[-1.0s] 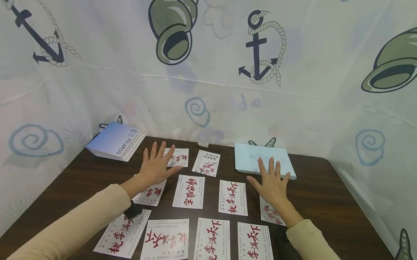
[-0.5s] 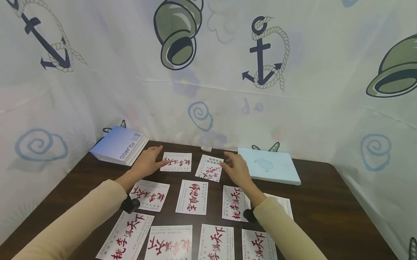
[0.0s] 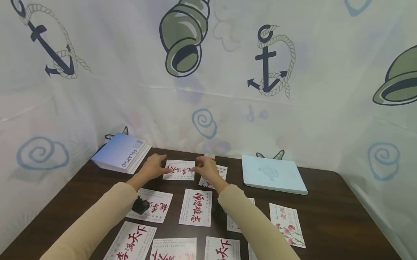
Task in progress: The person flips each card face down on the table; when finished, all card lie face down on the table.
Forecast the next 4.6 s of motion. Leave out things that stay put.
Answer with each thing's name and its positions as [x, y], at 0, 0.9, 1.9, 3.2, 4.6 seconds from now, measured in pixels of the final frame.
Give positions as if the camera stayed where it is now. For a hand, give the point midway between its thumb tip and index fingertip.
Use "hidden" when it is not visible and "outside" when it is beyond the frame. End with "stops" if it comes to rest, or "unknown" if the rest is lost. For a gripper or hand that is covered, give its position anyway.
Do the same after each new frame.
white card with red calligraphy: [180, 170] [179, 171] [177, 158] [171, 168] [173, 170]
left hand: [163, 163] [165, 165] [167, 149] [156, 167] [199, 167]
right hand: [189, 163] [186, 163] [167, 161] [180, 170] [219, 169]

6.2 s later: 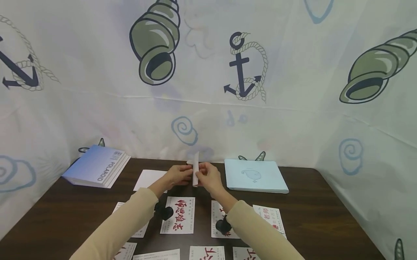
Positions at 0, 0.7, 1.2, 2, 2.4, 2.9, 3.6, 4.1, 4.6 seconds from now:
white card with red blossoms: [195, 170] [194, 180] stops
white card with red calligraphy: [126, 217] [126, 217] [126, 217] [126, 217] [126, 222] [125, 222] [120, 214] [125, 210] [124, 207]
left hand: [186, 169] [180, 179] [180, 182] [156, 182] [116, 203] [112, 207] [112, 199] [119, 190] [112, 202]
right hand: [191, 170] [200, 181] [200, 181] [169, 189] [146, 207] [144, 210] [116, 215] [111, 212] [133, 207]

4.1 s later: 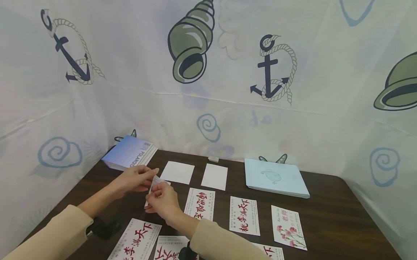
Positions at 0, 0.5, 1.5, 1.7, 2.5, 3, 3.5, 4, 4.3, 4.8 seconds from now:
white card with red calligraphy: [156, 192] [154, 191] [155, 201] stops
left hand: [149, 176] [142, 185] [140, 192] [140, 192] [142, 189] [180, 185] [185, 185] [186, 183] [190, 181] [187, 193]
right hand: [143, 193] [161, 192] [171, 199] [188, 192] [208, 196] [208, 195] [202, 196] [183, 202] [185, 201] [202, 200]

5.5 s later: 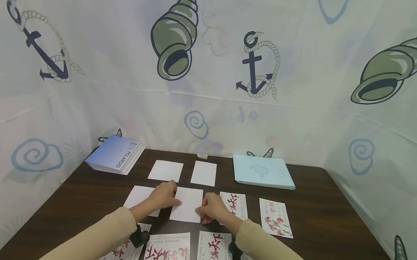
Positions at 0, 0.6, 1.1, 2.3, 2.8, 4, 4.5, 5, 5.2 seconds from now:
left hand: [173, 198] [173, 198] [184, 191] [217, 189] [222, 186] [215, 202] [215, 203] [216, 201] [221, 197]
right hand: [194, 208] [237, 195] [239, 198] [222, 202] [221, 201] [239, 208] [251, 198] [279, 205] [280, 206]

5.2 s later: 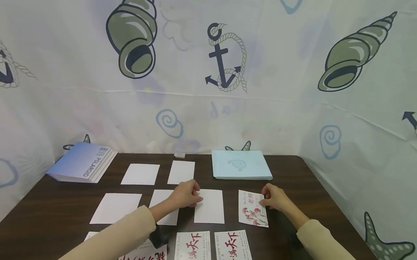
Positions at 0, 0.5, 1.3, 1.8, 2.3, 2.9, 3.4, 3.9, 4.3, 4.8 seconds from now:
white card with pink carnations: [253, 209] [252, 207] [247, 205] [247, 203] [243, 196] [247, 205] stops
left hand: [197, 196] [228, 191] [231, 191] [233, 187] [226, 195] [228, 200] [227, 201] [222, 197] [164, 209] [97, 227]
right hand: [257, 199] [256, 196] [240, 203] [238, 201] [250, 197] [253, 207] [253, 208] [237, 183] [190, 200] [123, 232]

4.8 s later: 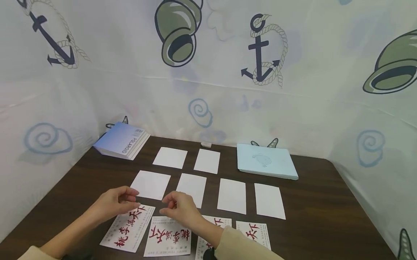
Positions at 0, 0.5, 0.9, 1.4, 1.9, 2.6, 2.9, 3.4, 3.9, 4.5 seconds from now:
white card with red calligraphy: [128, 227] [128, 227] [128, 226] [125, 228] [121, 221] [127, 218] [123, 223] [123, 225] [124, 226] [123, 230]
left hand: [135, 200] [116, 213] [116, 214] [118, 207] [115, 198] [114, 207] [112, 209] [114, 209] [116, 209] [145, 210]
right hand: [157, 207] [144, 212] [146, 212] [146, 211] [107, 224] [135, 217] [132, 227] [132, 231] [180, 215] [183, 216]

